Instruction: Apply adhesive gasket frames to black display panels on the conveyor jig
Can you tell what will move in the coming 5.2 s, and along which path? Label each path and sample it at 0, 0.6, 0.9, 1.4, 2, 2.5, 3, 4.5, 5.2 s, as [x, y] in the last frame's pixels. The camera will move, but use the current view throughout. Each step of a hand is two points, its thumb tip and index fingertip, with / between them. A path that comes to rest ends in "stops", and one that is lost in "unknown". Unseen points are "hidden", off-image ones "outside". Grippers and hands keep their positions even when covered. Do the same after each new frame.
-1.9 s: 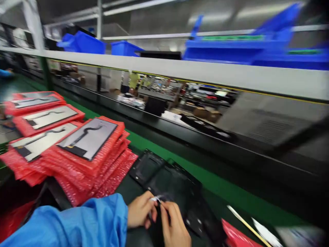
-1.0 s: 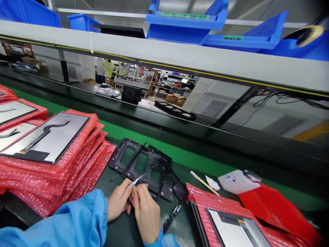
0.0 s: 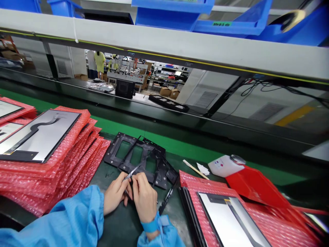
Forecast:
right hand: [136, 179]/[132, 181] [134, 179]/[131, 182] [134, 179]/[131, 182] [134, 179]/[131, 182] [135, 178]/[132, 180] [133, 178]/[131, 181] [134, 177]/[132, 180] [136, 178]/[133, 182] [140, 175]/[138, 176]

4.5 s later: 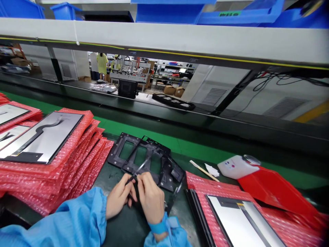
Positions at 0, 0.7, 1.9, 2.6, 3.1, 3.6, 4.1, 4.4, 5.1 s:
right hand: [140, 180]/[137, 183] [144, 177]/[142, 178] [139, 180]/[137, 181] [138, 180]/[136, 183] [137, 181]/[135, 184] [137, 182]/[135, 187] [139, 179]/[136, 183] [139, 179]/[138, 180] [138, 179]/[136, 183]

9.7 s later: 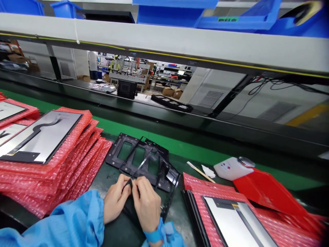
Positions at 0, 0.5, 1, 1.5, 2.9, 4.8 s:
thin black gasket frame: [147, 181] [147, 180] [147, 181] [147, 180] [144, 179] [143, 173]
thin black gasket frame: [149, 183] [148, 181] [148, 182] [148, 182] [145, 181] [145, 174]

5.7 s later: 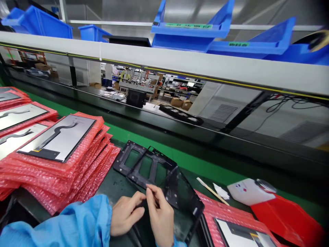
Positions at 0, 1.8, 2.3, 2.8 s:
thin black gasket frame: [150, 182] [142, 155] stops
left hand: [144, 206]/[150, 202] [122, 153]/[122, 157] stops

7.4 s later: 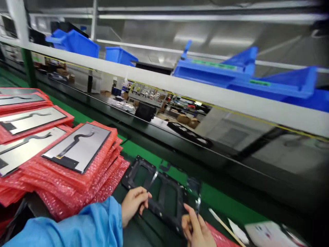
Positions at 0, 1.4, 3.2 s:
thin black gasket frame: [169, 204] [170, 210] [154, 208]
left hand: [150, 192]/[150, 198] [151, 202]/[149, 205] [140, 184]/[140, 177]

